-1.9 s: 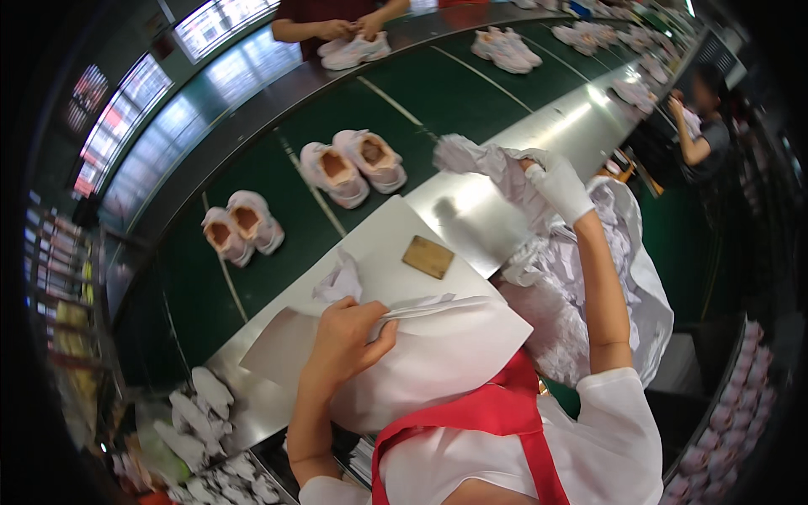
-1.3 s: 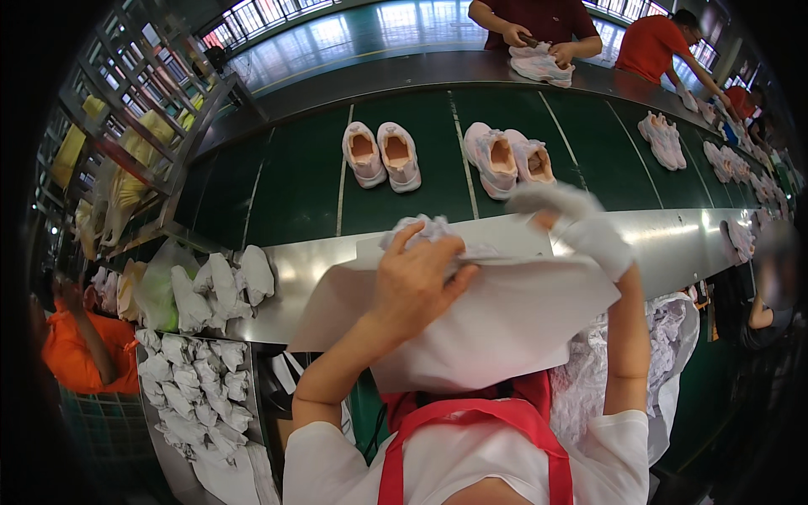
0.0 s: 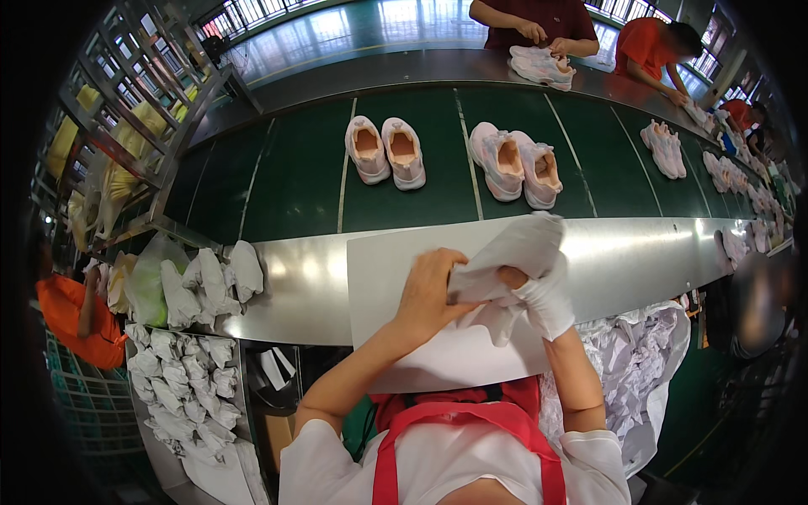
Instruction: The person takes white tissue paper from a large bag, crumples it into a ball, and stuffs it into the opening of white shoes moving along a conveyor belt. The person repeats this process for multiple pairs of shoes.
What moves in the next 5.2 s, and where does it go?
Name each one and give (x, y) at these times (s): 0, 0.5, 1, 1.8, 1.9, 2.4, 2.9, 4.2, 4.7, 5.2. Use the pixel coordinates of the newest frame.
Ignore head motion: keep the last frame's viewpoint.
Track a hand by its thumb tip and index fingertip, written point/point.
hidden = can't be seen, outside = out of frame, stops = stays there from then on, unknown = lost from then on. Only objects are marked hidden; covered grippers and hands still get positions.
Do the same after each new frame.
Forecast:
white paper sheet: (505, 263) (458, 330) (464, 237) (523, 173) (536, 166) (503, 164) (509, 169) hidden hidden hidden
white paper sheet: (404, 303) (404, 303) (404, 303) (404, 303) (404, 303) (404, 303) (404, 303) (404, 303) (456, 324) (462, 352)
flat brass weight: (526, 283) (526, 283) (526, 283) (526, 283) (526, 283) (526, 283) (526, 283) (510, 275) (490, 297) (494, 277)
white and pink sneaker: (366, 149) (366, 149) (366, 149) (366, 149) (366, 149) (366, 149) (366, 149) (391, 153) (418, 173) (418, 173)
white and pink sneaker: (404, 153) (404, 153) (404, 153) (404, 153) (404, 153) (404, 153) (404, 153) (432, 167) (452, 173) (452, 173)
left hand: (471, 293)/(458, 245) (462, 240)/(483, 252) (466, 239)/(455, 215) (486, 129)/(494, 133) (508, 145)/(492, 129) (507, 145)/(501, 144) (507, 175)/(505, 148) (430, 193)/(423, 179) (471, 286)/(480, 277) (467, 285)/(453, 282)
right hand: (497, 276)/(510, 237) (462, 349)/(454, 332) (466, 272)/(504, 211) (526, 206)/(541, 187) (546, 195)/(558, 184) (500, 175)/(498, 166) (511, 177)/(516, 150) (508, 279)/(515, 263) (495, 299)/(498, 292) (506, 322)/(512, 303)

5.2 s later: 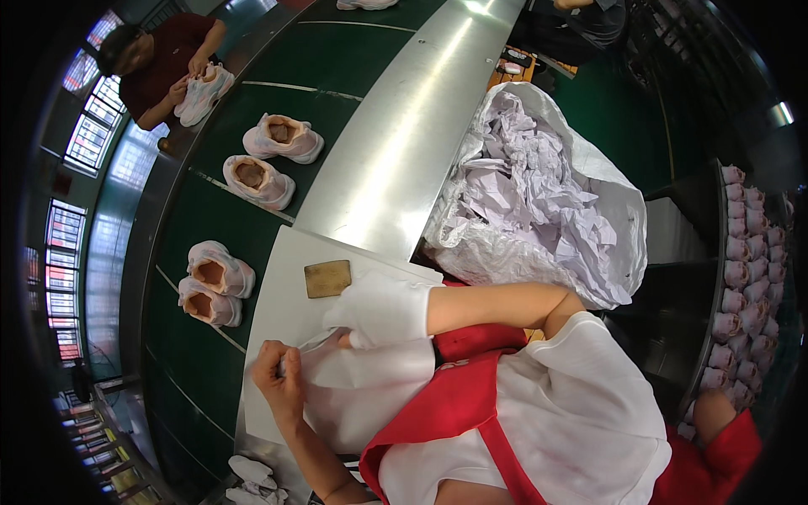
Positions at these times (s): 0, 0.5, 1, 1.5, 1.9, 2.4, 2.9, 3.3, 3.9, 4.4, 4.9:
white paper sheet: (360, 385) (387, 364) (385, 374) (395, 356) (391, 390) (385, 380) (307, 384) (333, 396) (355, 407) (348, 401) (346, 382)
crumpled tissue paper: hidden (492, 190) (480, 131) (326, 250) (323, 254) (303, 375) (248, 389) (260, 414) (298, 404) hidden hidden
crumpled tissue paper: hidden hidden hidden hidden hidden hidden hidden (461, 200) (488, 161) (318, 262) (414, 423)
left hand: (296, 350)/(290, 359) (322, 341)/(317, 349) (337, 355)/(332, 352) (324, 332)/(325, 333) (355, 393)/(345, 392) (314, 375)/(292, 376) (257, 394)/(251, 416) (265, 417)/(258, 425) (306, 409)/(291, 415) (401, 413)/(376, 408) (272, 387)/(262, 390)
right hand: (346, 339)/(335, 317) (493, 190)/(499, 180) (520, 136)/(510, 136) (379, 242)/(372, 243) (359, 224)/(355, 226) (346, 355)/(344, 336) (368, 283)/(364, 239) (461, 202)/(465, 183) (507, 137)/(503, 145) (322, 232)/(338, 226) (265, 368)/(243, 347)

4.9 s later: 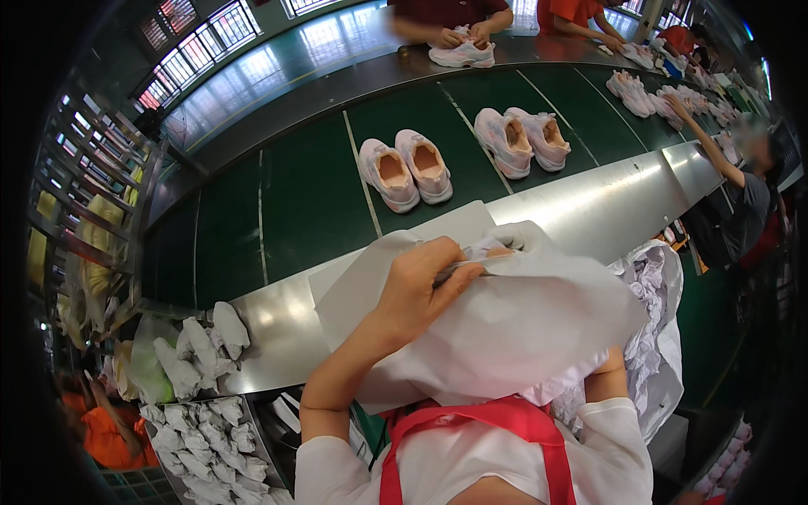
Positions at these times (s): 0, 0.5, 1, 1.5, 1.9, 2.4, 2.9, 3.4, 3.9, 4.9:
white paper sheet: (499, 322) (445, 324) (456, 275) (422, 320) (425, 286) (418, 258) (392, 234) (427, 188) (446, 158) hidden
crumpled tissue paper: (562, 379) (498, 369) (442, 357) (459, 286) (448, 313) (414, 260) hidden hidden hidden hidden
white and pink sneaker: (389, 174) (389, 174) (389, 174) (389, 174) (389, 174) (389, 174) (389, 174) (389, 174) (389, 174) (403, 157)
white and pink sneaker: (424, 165) (424, 165) (424, 165) (424, 165) (424, 165) (424, 165) (424, 165) (424, 165) (448, 169) (447, 164)
left hand: (470, 268)/(455, 262) (449, 282)/(432, 226) (464, 323)/(442, 256) (380, 241)/(427, 240) (429, 276)/(436, 259) (426, 265)/(403, 241) (397, 199)/(387, 208) (409, 141)/(421, 159) (448, 140)/(444, 136) (443, 165)/(433, 151)
right hand: (491, 250)/(475, 221) (426, 358)/(448, 229) (441, 279)/(458, 230) (440, 375)/(424, 378) (419, 325)/(430, 283) (419, 281)/(438, 235) (389, 285)/(391, 240) (432, 218)/(431, 182) (445, 161)/(453, 155) (451, 159)/(454, 157)

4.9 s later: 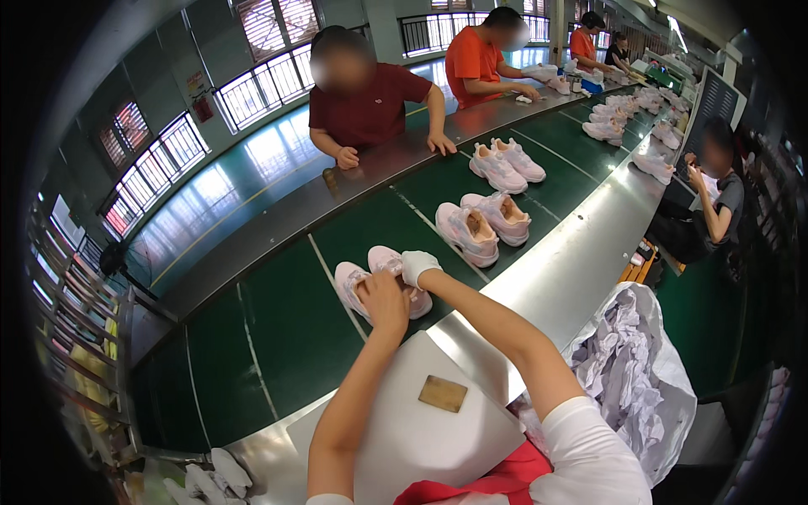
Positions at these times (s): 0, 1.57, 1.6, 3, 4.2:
white paper sheet: (417, 423) (409, 453) (403, 456) (427, 489) (408, 478)
crumpled tissue paper: hidden hidden hidden (534, 403) (420, 401)
flat brass weight: (443, 394) (415, 386) (418, 387) (444, 405) hidden
white and pink sneaker: (356, 290) (295, 362) stops
white and pink sneaker: (401, 280) (323, 346) stops
left hand: (398, 283)/(385, 272) (394, 423)/(395, 424) (389, 426)/(388, 426) (442, 469)/(441, 432) (365, 442)/(358, 449)
right hand: (404, 273)/(407, 269) (425, 393)/(425, 379) (422, 389)/(422, 376) (558, 397)/(556, 370) (452, 425)/(448, 385)

